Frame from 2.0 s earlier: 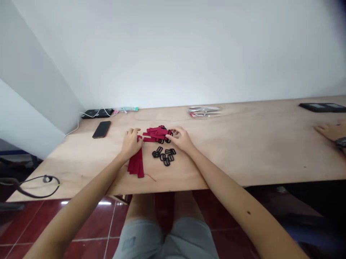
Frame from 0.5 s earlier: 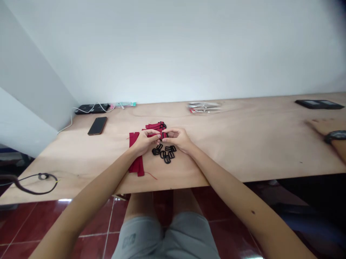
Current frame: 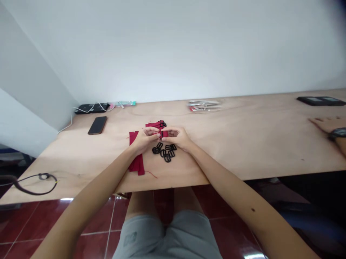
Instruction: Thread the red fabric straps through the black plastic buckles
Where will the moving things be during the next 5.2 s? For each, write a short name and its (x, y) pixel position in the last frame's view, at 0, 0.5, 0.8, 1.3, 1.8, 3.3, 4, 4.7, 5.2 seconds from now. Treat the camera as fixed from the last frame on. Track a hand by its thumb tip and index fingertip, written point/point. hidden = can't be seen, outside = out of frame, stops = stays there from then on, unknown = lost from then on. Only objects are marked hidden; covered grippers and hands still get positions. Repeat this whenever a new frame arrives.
red fabric strap: (164, 134) (170, 133) (169, 134) (169, 133) (169, 133) (148, 130) (161, 144) (178, 127) (174, 135)
black plastic buckle: (161, 135) (161, 133) (160, 135) (160, 133) (159, 135) (144, 128) (158, 138) (163, 141) (165, 143)
left hand: (160, 134)/(158, 131) (160, 133)/(158, 130) (161, 134)/(157, 132) (164, 139)/(162, 130) (164, 139)/(161, 132) (146, 121)/(144, 121) (161, 135)/(162, 135) (165, 147)/(165, 141) (167, 143)/(168, 138)
right hand: (163, 139)/(162, 131) (161, 139)/(160, 132) (160, 140)/(162, 133) (162, 136)/(162, 131) (163, 135)/(161, 130) (163, 142)/(162, 138) (165, 136)/(164, 133) (179, 119)/(181, 120) (168, 127)/(168, 127)

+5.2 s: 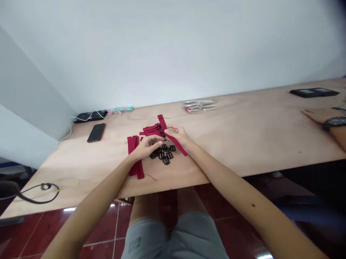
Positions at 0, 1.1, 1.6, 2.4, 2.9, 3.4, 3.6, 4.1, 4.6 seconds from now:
red fabric strap: (171, 137) (136, 144) (138, 162) (138, 162) hidden hidden hidden hidden hidden
red fabric strap: hidden (149, 139) (151, 138) (151, 137) (159, 138) (161, 137) (160, 136) (161, 138) (162, 139)
left hand: (165, 146)/(165, 140) (138, 139)/(138, 138) (146, 137)/(152, 136) (156, 135)/(156, 138) (159, 140)/(158, 142) (158, 139)/(158, 134) (161, 142)/(158, 134) (160, 142)/(159, 136) (161, 143)/(161, 136)
right hand: (164, 130)/(164, 130) (163, 137)/(163, 141) (162, 139)/(162, 136) (161, 139)/(161, 133) (160, 143)/(160, 135) (159, 143)/(159, 135) (160, 142)/(160, 134) (159, 142)/(162, 138) (162, 138)/(164, 139)

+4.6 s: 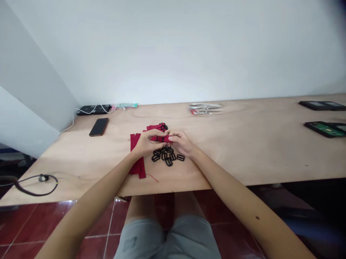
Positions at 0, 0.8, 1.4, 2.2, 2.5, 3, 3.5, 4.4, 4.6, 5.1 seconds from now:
red fabric strap: (168, 139) (172, 138) (171, 134) (156, 130) (145, 125) (162, 142) (174, 126) (179, 138) (168, 146) (151, 137)
black plastic buckle: (162, 139) (159, 141) (154, 137) (144, 130) (144, 127) (161, 139) (162, 140) (163, 143) hidden hidden
black plastic loop buckle: hidden hidden (166, 134) (173, 129) (165, 148) hidden hidden hidden hidden hidden
left hand: (166, 143)/(166, 136) (163, 142)/(164, 137) (160, 139)/(160, 135) (153, 131)/(150, 126) (144, 122)/(145, 125) (162, 135)/(164, 138) (161, 142)/(161, 139) (164, 140)/(165, 145) (165, 143)/(165, 145) (149, 128)/(145, 131)
right hand: (167, 139)/(169, 139) (161, 143)/(161, 135) (166, 137)/(165, 131) (170, 132)/(170, 128) (162, 148)/(162, 142) (165, 137)/(164, 137) (179, 123)/(182, 129) (166, 134)/(167, 131) (163, 136)/(165, 134) (167, 133)/(166, 137)

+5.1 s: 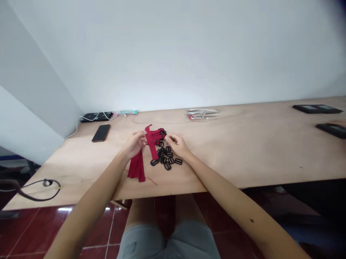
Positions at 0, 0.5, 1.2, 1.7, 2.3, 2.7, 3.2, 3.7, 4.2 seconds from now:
red fabric strap: (150, 142) (139, 153) (136, 166) (136, 166) (136, 166) hidden hidden hidden hidden
red fabric strap: (150, 143) (150, 143) (150, 143) (155, 142) (154, 141) (154, 141) (153, 138) (157, 139) (157, 137)
left hand: (148, 133)/(145, 135) (139, 149)/(139, 147) (144, 145)/(150, 142) (154, 146)/(159, 142) (155, 143)/(157, 141) (156, 143)/(158, 143) (157, 139)/(157, 140) (159, 140)/(156, 145) (158, 138)/(157, 138)
right hand: (165, 137)/(165, 141) (154, 163)/(153, 157) (154, 158)/(157, 157) (156, 156)/(158, 156) (165, 139)/(166, 146) (166, 136)/(165, 140) (161, 136)/(160, 127) (159, 144)/(157, 135) (159, 142)/(159, 135)

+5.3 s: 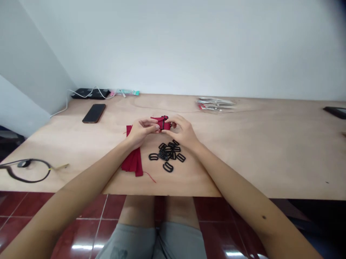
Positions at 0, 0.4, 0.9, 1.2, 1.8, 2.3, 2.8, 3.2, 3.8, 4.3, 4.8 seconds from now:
red fabric strap: (165, 126) (165, 128) (171, 128) (173, 126) (164, 124) (147, 115) (151, 120) (160, 127) (194, 115) (170, 126) (155, 121)
black plastic buckle: (163, 125) (160, 128) (160, 128) (159, 126) (152, 124) (144, 116) (150, 123) (159, 128) (158, 139) (155, 140) (155, 140)
black plastic loop buckle: hidden hidden (162, 129) (163, 126) (169, 124) (177, 119) (156, 141) (156, 141) hidden hidden hidden
left hand: (161, 127)/(158, 123) (163, 129)/(160, 125) (164, 133)/(163, 123) (163, 132)/(163, 121) (160, 129)/(157, 121) (151, 119)/(147, 112) (153, 120)/(151, 115) (161, 128)/(161, 121) (164, 146)/(164, 137) (166, 130)/(166, 131) (151, 114)/(148, 115)
right hand: (162, 131)/(164, 124) (160, 133)/(163, 127) (163, 128)/(162, 124) (167, 123)/(165, 120) (167, 126)/(167, 119) (174, 123)/(174, 116) (167, 131)/(167, 136) (167, 131)/(168, 135) (200, 115)/(200, 124) (173, 128)/(178, 133) (172, 121)/(165, 134)

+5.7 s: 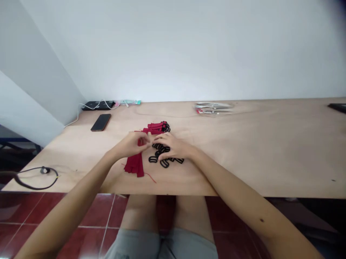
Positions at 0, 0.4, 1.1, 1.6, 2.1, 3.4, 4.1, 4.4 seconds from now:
red fabric strap: hidden (154, 132) (157, 130) (162, 130) (164, 131) (162, 131) (168, 130) (171, 129)
black plastic buckle: hidden hidden (165, 131) (166, 130) (161, 131) (158, 132) (156, 131) (155, 130)
left hand: (147, 148)/(149, 146) (157, 153)/(159, 153) (161, 132)/(162, 128) (161, 132)/(159, 134) (160, 131)/(159, 127) (161, 133)/(159, 129) stops
right hand: (158, 160)/(154, 146) (168, 135)/(179, 136) (167, 132)/(166, 129) (162, 137)/(162, 128) (161, 136)/(161, 128) (162, 134)/(160, 130) (161, 134)/(160, 127) (164, 130)/(163, 126)

